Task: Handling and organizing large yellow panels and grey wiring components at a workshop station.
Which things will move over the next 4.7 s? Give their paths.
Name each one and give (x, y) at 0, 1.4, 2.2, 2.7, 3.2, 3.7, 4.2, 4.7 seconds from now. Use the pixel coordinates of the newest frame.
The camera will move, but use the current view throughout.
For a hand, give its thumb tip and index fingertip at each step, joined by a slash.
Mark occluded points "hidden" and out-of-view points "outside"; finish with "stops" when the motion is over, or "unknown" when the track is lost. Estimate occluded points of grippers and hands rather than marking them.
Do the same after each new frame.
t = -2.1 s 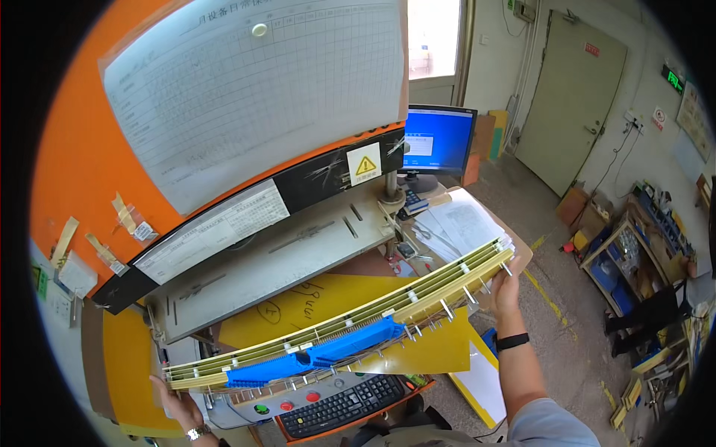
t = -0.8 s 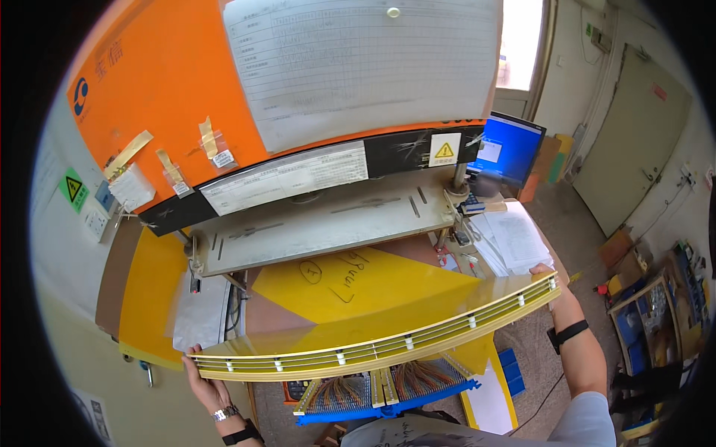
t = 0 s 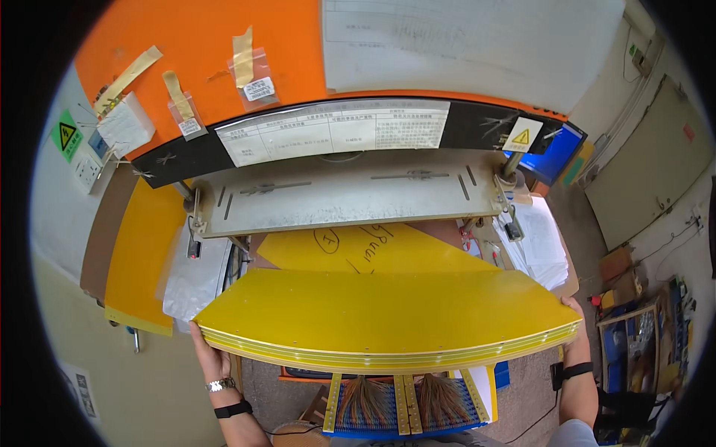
yellow multi-layer panel stack: (392, 313) (397, 307) (392, 306) (409, 305) (406, 301) (390, 303) (378, 300) (371, 298)
yellow base board with wired blue connectors: (403, 400) (393, 397) (389, 392) (386, 388) stops
left hand: (189, 324)/(206, 309) (207, 319)/(224, 315) (227, 322)/(242, 314) (220, 312)/(212, 307) (268, 293)/(253, 273) (281, 288)/(259, 268) (322, 294)/(299, 267) unknown
right hand: (564, 296)/(549, 295) (550, 318)/(537, 299) (539, 326)/(530, 309) (544, 314)/(539, 305) (494, 321)/(520, 290) (493, 315)/(516, 287) (462, 318)/(485, 288) unknown

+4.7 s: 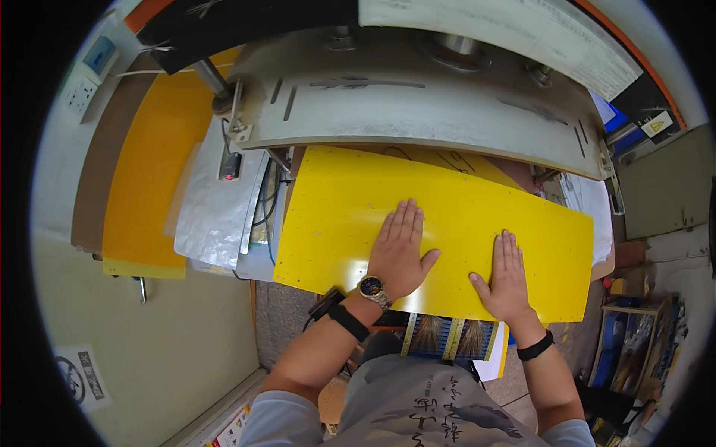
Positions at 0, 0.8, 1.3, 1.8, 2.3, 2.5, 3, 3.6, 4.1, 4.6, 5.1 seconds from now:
yellow multi-layer panel stack: (443, 238) (440, 235) (432, 229) (451, 247) (456, 248) (426, 247) (452, 256) (451, 257) (452, 262) (443, 259) (448, 264)
yellow base board with wired blue connectors: (451, 337) (451, 337) (451, 337) (451, 337) (451, 337) (451, 337) (443, 343) (443, 346) (439, 346) stops

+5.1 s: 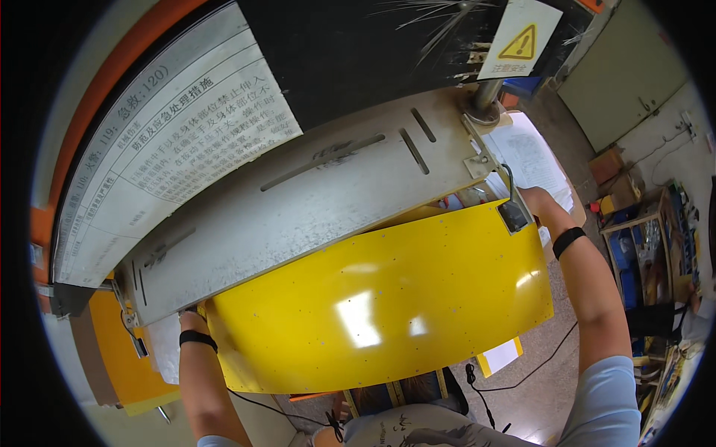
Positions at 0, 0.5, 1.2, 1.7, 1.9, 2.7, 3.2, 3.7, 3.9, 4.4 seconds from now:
yellow multi-layer panel stack: (386, 304) (388, 303) (403, 298) (388, 298) (390, 297) (382, 304) (378, 305) (393, 304) stops
left hand: (194, 263)/(197, 269) (192, 265)/(195, 269) (200, 307)/(208, 328) (223, 371)/(246, 372) (225, 369)/(243, 368) (227, 379)/(241, 368) (218, 377)/(237, 368) (210, 351)/(212, 347) (212, 352)/(211, 349) (209, 349)/(221, 356)
right hand: (514, 191)/(517, 206) (519, 191)/(524, 203) (569, 221)/(562, 248) (549, 299)/(522, 316) (548, 303)/(523, 311) (555, 299)/(531, 306) (543, 303)/(525, 309) (548, 303)/(527, 307) stops

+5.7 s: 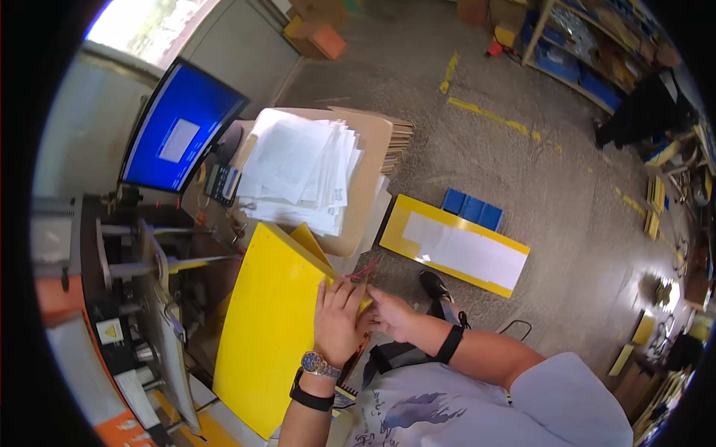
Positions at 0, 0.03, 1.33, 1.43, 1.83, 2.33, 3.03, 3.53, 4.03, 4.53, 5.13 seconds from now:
yellow multi-layer panel stack: (271, 330) (275, 326) (268, 321) (267, 321) (262, 330) (254, 361) (259, 366) (266, 360) (266, 354) (261, 359) (323, 327)
yellow base board with wired blue connectors: (345, 393) (344, 393) hidden hidden (305, 368) (302, 414) (313, 406) (315, 407) (317, 404) (324, 404) (370, 387)
left hand: (367, 314)/(363, 290) (367, 313)/(363, 291) (373, 303)/(368, 301) (373, 299)/(368, 299) (378, 302)/(370, 294) (278, 407)/(268, 407) (224, 399)/(234, 400) (219, 375)/(215, 370) (218, 390)/(217, 386) (221, 396)/(221, 392) (221, 396)/(221, 392)
right hand: (369, 285)/(357, 302) (369, 285)/(357, 302) (364, 294)/(355, 295) (364, 292)/(355, 295) (370, 288)/(365, 291) (383, 245)/(392, 255) (391, 223)/(403, 245) (380, 265)/(377, 286) (389, 273)/(376, 287) (390, 276)/(381, 280) (297, 195)/(333, 204)

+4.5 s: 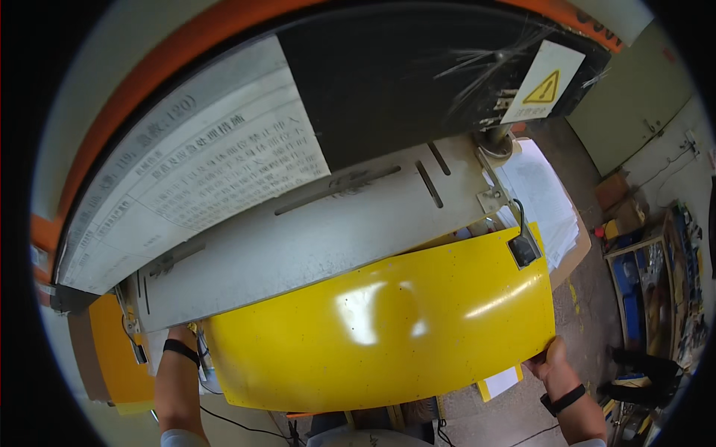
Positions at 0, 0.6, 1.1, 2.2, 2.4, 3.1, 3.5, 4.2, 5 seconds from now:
yellow multi-layer panel stack: (392, 333) (388, 328) (383, 335) (363, 336) (363, 337) (347, 341) (339, 344) (344, 364) outside
yellow base board with wired blue connectors: (392, 416) (386, 411) (392, 415) (407, 407) (407, 409) (369, 288) stops
left hand: (191, 300)/(190, 292) (189, 298)/(189, 291) (192, 302)/(192, 296) (211, 286)/(204, 277) (207, 302)/(208, 296) (210, 350)/(227, 344) (212, 351)/(223, 345) (196, 365)/(211, 357) outside/(220, 446)
right hand: (552, 333)/(529, 332) (552, 233)/(549, 258) (523, 217)/(529, 232) (527, 211)/(529, 225) (545, 222)/(543, 237) (559, 264)/(536, 256) (562, 267)/(537, 255) (593, 275)/(564, 259) (604, 409)/(604, 371)

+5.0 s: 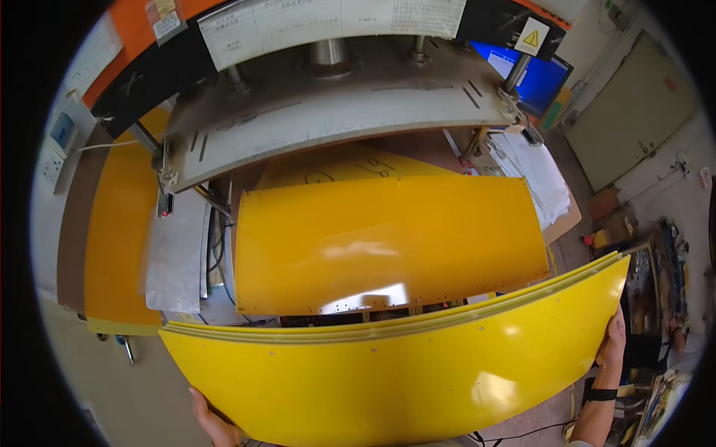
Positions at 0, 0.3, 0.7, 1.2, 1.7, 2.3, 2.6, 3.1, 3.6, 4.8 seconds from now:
yellow multi-layer panel stack: (408, 380) (428, 412) (412, 437) (427, 306) (439, 260) (402, 252) (384, 275) (330, 299) (285, 329) (288, 317)
left hand: (191, 388)/(204, 373) (178, 405)/(186, 383) (181, 401)/(181, 379) (137, 324)/(141, 295) (170, 286)/(179, 259) (149, 300)/(164, 259) (142, 335)/(169, 308) (165, 353)/(188, 326) (182, 359)/(203, 332) (184, 363)/(205, 337)
right hand: (617, 317)/(607, 294) (629, 342)/(616, 324) (637, 346)/(636, 323) (639, 263)/(631, 237) (609, 225)/(594, 214) (591, 226)/(586, 221) (599, 237)/(587, 227) (611, 220)/(602, 190) (242, 313)/(244, 253) (240, 331)/(246, 281)

